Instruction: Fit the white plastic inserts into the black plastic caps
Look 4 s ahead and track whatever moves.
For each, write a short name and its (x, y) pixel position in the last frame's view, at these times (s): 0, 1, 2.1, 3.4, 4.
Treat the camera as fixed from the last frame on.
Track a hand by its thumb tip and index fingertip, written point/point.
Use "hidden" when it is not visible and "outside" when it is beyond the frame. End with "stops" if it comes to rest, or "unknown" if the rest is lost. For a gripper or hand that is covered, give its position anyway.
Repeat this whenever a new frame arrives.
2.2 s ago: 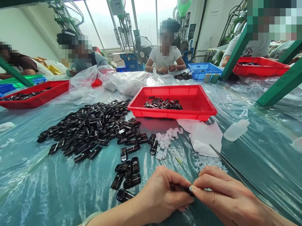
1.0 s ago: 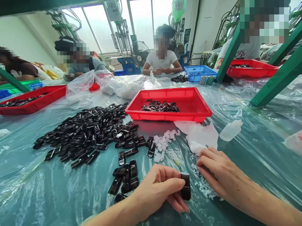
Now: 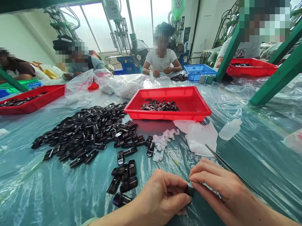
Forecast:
black plastic cap: (129, 185) (129, 185) (129, 185) (180, 177) (183, 184)
left hand: (193, 199)/(194, 210) (189, 199)/(185, 211) (164, 97)/(165, 101) (184, 170)/(186, 179) (184, 177)/(191, 184)
right hand: (198, 182)/(191, 190) (201, 190)/(191, 194) (196, 178)/(184, 168) (194, 181)/(183, 167) (195, 190)/(180, 172)

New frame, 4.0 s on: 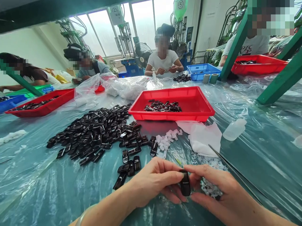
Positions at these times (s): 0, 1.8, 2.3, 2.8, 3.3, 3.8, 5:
black plastic cap: (185, 183) (179, 177) (178, 178) (178, 178) (189, 190) (193, 198) (194, 203)
translucent squeeze bottle: (235, 130) (235, 130) (235, 130) (233, 129) (211, 162) (207, 171) (209, 178)
left hand: (186, 176)/(193, 183) (181, 169)/(183, 175) (180, 170)/(183, 178) (185, 176)/(183, 178) (197, 204)/(197, 199) (201, 215)/(202, 212) (203, 218)/(203, 220)

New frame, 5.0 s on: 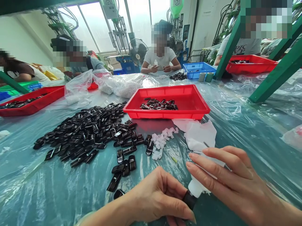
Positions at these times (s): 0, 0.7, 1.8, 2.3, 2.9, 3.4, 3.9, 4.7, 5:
translucent squeeze bottle: (204, 176) (204, 177) (202, 176) (203, 176) (204, 178) (205, 179) (212, 138) (206, 171) (205, 175)
left hand: (198, 216)/(197, 218) (195, 216)/(198, 216) (197, 221)/(196, 218) (197, 219)/(197, 218) (197, 220)/(198, 217) (197, 221)/(198, 217) (198, 220)/(202, 202) (196, 216)/(198, 215) (197, 219)/(197, 220)
right hand: (214, 183)/(190, 169) (213, 179)/(191, 170) (209, 176)/(191, 167) (212, 179)/(191, 169) (212, 179)/(190, 170) (211, 180)/(191, 173) (207, 141)/(205, 129) (214, 162)/(194, 159) (211, 173)/(191, 167)

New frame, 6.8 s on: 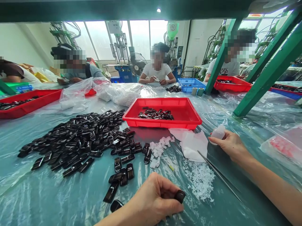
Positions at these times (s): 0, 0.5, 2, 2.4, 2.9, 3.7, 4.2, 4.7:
black plastic cap: (180, 196) (179, 199) (177, 194) (178, 194) (176, 191) (183, 196) stops
small white plastic insert: hidden hidden (178, 190) (178, 189) (191, 189) (185, 192) stops
left hand: (187, 210)/(184, 210) (183, 214)/(187, 206) (184, 204)/(188, 203) (183, 205)/(186, 206) (182, 183)/(181, 198) (187, 209)/(190, 213) (185, 208)/(181, 217) (184, 207)/(177, 217)
right hand: (213, 133)/(212, 132) (176, 157)/(168, 157) (186, 193)/(178, 201) (184, 193)/(180, 202) (194, 182)/(197, 193) (191, 187)/(192, 197) (194, 193)/(187, 199) (191, 194)/(185, 199)

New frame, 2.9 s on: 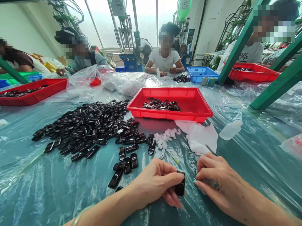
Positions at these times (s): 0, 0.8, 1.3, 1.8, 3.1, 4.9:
black plastic cap: (180, 184) (188, 190) (189, 191) (188, 191) hidden hidden
black plastic cap: (119, 190) (119, 190) (119, 190) (119, 190) (124, 204) (177, 177)
small white plastic insert: (195, 182) (190, 186) (190, 186) (190, 186) hidden hidden
left hand: (187, 176)/(185, 192) (191, 202)/(194, 207) (189, 202)/(184, 210) (188, 200)/(180, 210) (113, 208)/(126, 212) (185, 178)/(184, 178)
right hand: (199, 176)/(202, 187) (197, 181)/(197, 192) (200, 188)/(192, 193) (196, 188)/(189, 192) (195, 184)/(184, 183) (225, 127)/(223, 122)

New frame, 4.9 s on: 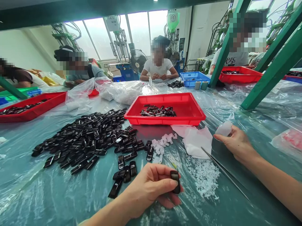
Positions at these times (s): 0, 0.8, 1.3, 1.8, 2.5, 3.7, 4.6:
black plastic cap: (175, 182) (188, 197) (190, 200) (189, 201) stops
translucent squeeze bottle: (223, 131) (202, 172) (201, 175) (202, 178) stops
left hand: (181, 182)/(181, 183) (196, 211)/(197, 214) (196, 211)/(197, 218) (195, 212)/(196, 217) (195, 214)/(194, 224) stops
right hand: (218, 129)/(216, 124) (212, 168)/(190, 165) (212, 176)/(189, 170) (212, 174)/(191, 174) (208, 182)/(190, 174) (205, 174)/(191, 173) (207, 173)/(191, 172)

